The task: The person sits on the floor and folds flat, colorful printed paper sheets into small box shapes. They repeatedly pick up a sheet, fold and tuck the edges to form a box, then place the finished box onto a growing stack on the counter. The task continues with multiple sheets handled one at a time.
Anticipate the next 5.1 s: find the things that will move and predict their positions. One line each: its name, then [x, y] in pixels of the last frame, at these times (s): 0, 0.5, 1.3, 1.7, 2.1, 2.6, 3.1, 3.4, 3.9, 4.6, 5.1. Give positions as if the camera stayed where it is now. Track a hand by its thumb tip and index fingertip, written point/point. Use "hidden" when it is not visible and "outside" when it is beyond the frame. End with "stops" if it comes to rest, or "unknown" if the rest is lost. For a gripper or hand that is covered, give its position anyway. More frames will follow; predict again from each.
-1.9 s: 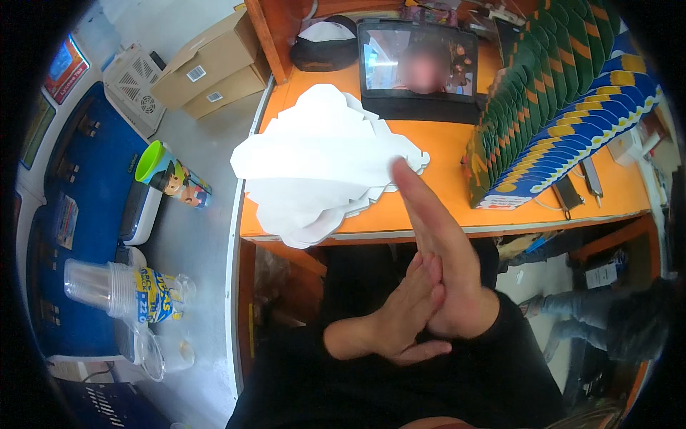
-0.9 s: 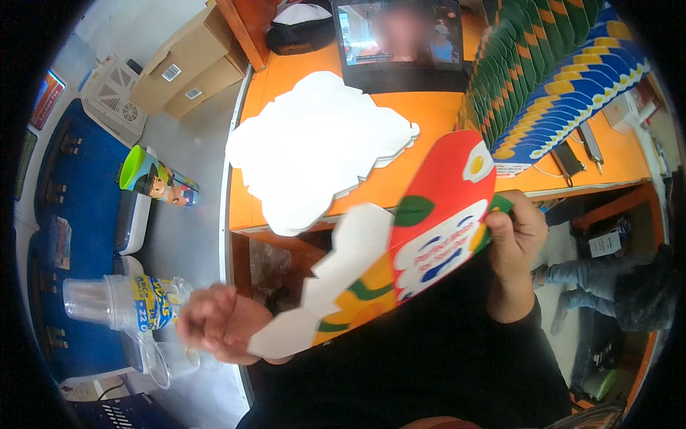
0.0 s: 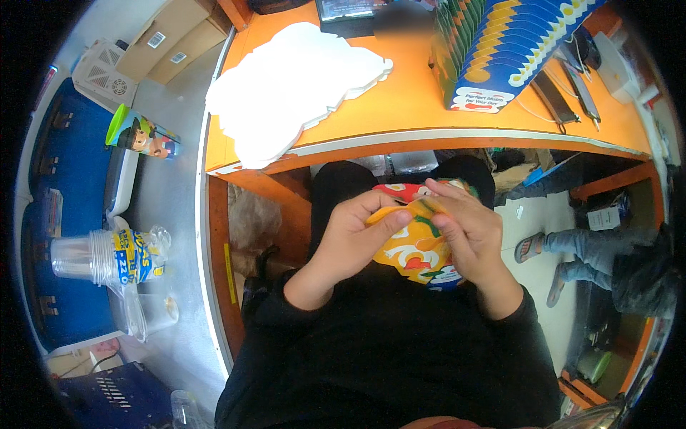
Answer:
colorful printed paper box sheet: [420, 238] [409, 224] [400, 233] [408, 240] [420, 244] [424, 235] [444, 197] [456, 197] [412, 230] [400, 210] [402, 211]
left hand: [400, 219]/[406, 211] [408, 242]/[422, 187] [404, 218]/[406, 204] [412, 240]/[421, 214] [423, 260]/[434, 225] [424, 243]/[436, 225] [418, 260]/[420, 257] [413, 296]/[430, 275] [381, 290]/[420, 232] [401, 236]/[405, 212] [400, 226]/[407, 207]
right hand: [431, 218]/[423, 198] [450, 191]/[441, 163] [418, 204]/[415, 177] [441, 218]/[424, 189] [445, 236]/[430, 207] [453, 218]/[443, 205] [444, 234]/[464, 200] [411, 284]/[419, 244] [419, 293]/[413, 283] [435, 243]/[449, 241] [438, 237]/[451, 233]

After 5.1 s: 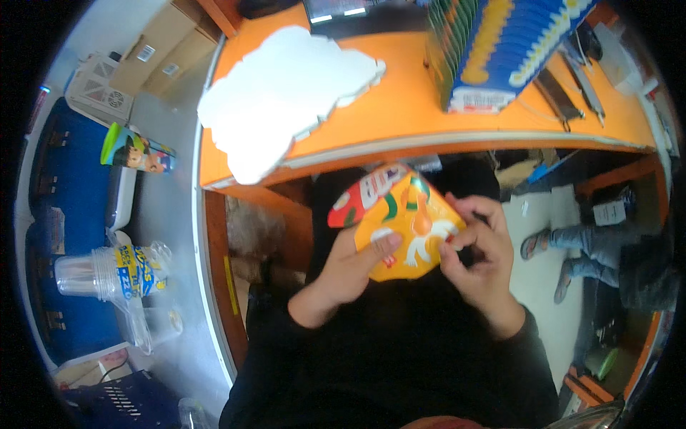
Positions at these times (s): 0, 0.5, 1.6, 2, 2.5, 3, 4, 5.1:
colorful printed paper box sheet: [399, 223] [380, 221] [410, 255] [401, 244] [403, 234] [407, 248] [412, 267] [411, 269]
left hand: [397, 239]/[405, 217] [407, 280]/[416, 244] [350, 246]/[415, 244] [402, 244]/[413, 233] [400, 242]/[410, 228] [408, 265]/[416, 231] [417, 279]/[424, 275] [417, 274]/[427, 253]
right hand: [437, 247]/[451, 244] [417, 259]/[433, 196] [458, 262]/[438, 267] [435, 254]/[445, 249] [426, 256]/[444, 250] [417, 263]/[425, 200] [425, 266]/[419, 235] [433, 251]/[420, 230]

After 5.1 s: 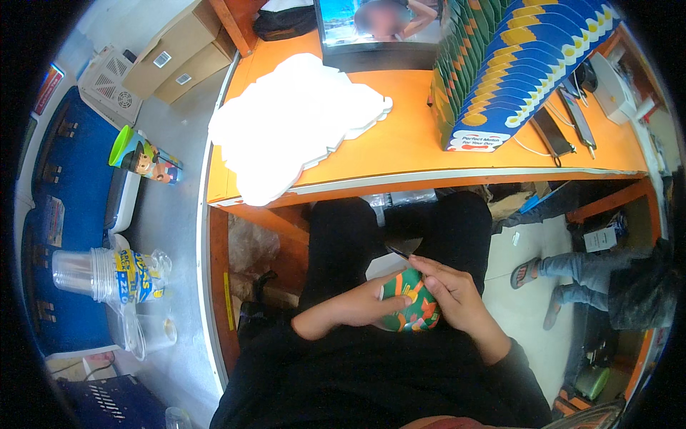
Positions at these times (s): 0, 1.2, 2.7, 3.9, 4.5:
colorful printed paper box sheet: [405, 295] [410, 304] [417, 259] [500, 278] hidden
left hand: [411, 300]/[420, 281] [410, 305]/[422, 299] [356, 227]/[425, 239] [450, 206]/[490, 233] [507, 59]/outside
right hand: [426, 279]/[415, 259] [429, 298]/[417, 271] [412, 305]/[437, 220] [586, 263]/[557, 251] unknown

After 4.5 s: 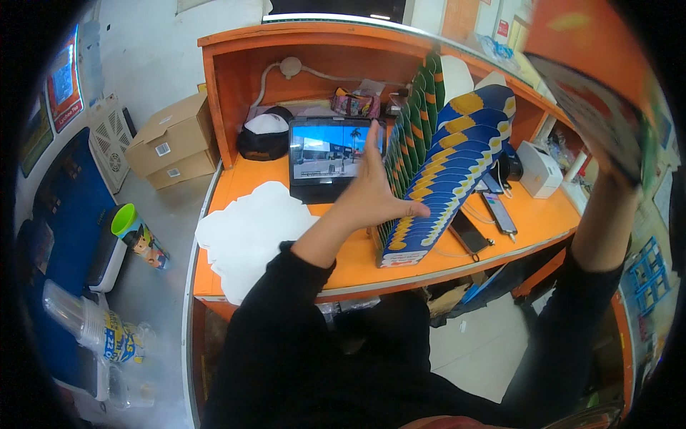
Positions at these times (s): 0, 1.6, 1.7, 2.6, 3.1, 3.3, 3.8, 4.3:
colorful printed paper box sheet: [590, 80] [464, 67] [464, 67] hidden hidden hidden hidden [473, 76]
left hand: [428, 204]/[376, 129] [427, 210]/[395, 139] [427, 212]/[395, 141] unknown
right hand: [561, 138]/[554, 92] [472, 31]/[469, 28] [491, 32]/[486, 25] [437, 239]/[433, 231] [439, 233]/[439, 221] [440, 230]/[442, 218] [442, 219]/[447, 208] [450, 211]/[457, 198]

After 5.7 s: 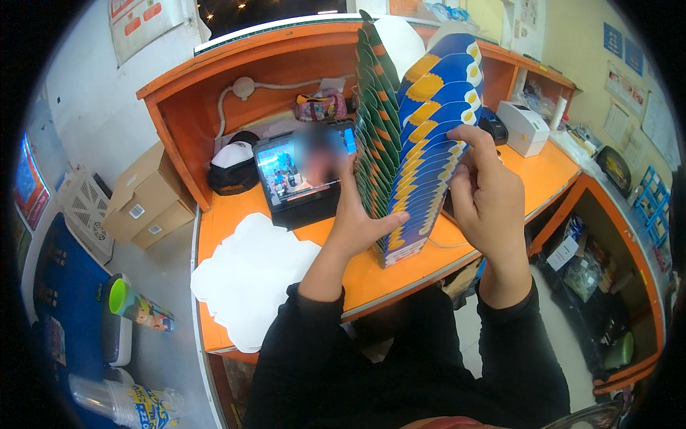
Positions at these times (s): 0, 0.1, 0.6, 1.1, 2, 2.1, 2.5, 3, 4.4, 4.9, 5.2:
bunch of white-backed printed sheets: hidden hidden hidden hidden [259, 269] [259, 269] [248, 265] [238, 265] [301, 284] [359, 310] [326, 305]
left hand: [405, 217]/[358, 156] [406, 217]/[360, 155] [404, 216]/[358, 157] [405, 217]/[356, 156] [300, 303]/[276, 278] [298, 300]/[278, 279] [278, 280]/[271, 276] [232, 313]/[231, 296] [326, 335]/[312, 303] [203, 337]/[221, 287] [221, 343]/[249, 298]
right hand: [462, 167]/[458, 139] [466, 162]/[462, 132] [483, 131]/[478, 96] [483, 105]/[469, 57] [380, 303]/[364, 297] [375, 308]/[359, 302] [383, 310]/[366, 302] [368, 315]/[349, 311] [356, 327]/[343, 281] [428, 295]/[421, 251] [408, 287]/[414, 250]

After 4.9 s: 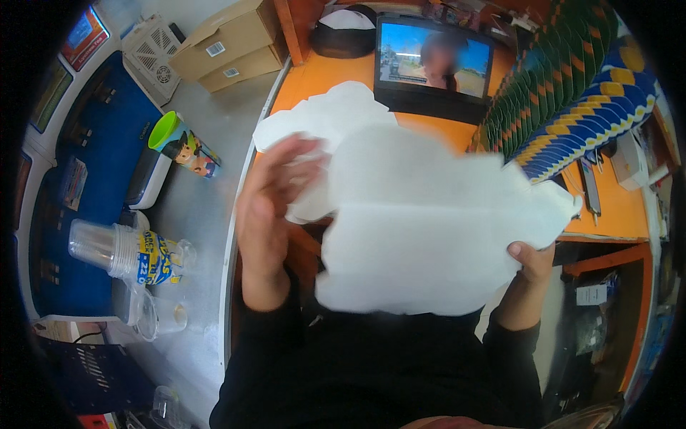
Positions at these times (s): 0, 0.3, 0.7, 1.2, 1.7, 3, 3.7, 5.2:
bunch of white-backed printed sheets: [429, 225] [404, 203] [372, 231] [395, 206] [381, 201] [334, 172] [330, 145] [330, 145]
colorful printed paper box sheet: hidden hidden hidden hidden hidden hidden [307, 178] [459, 315]
left hand: [252, 188]/[296, 137] [268, 204]/[325, 161] [309, 189]/[370, 170] [306, 181]/[353, 158] [350, 194]/[394, 167] [255, 218]/[255, 175] [296, 297]/[253, 247] [440, 300]/[429, 286]
right hand: [509, 247]/[520, 198] [497, 227]/[513, 193] [437, 289]/[425, 265] [450, 253]/[469, 206] [411, 255]/[415, 198] [378, 166]/[409, 108] [330, 195]/[328, 194] [457, 312]/[457, 303]

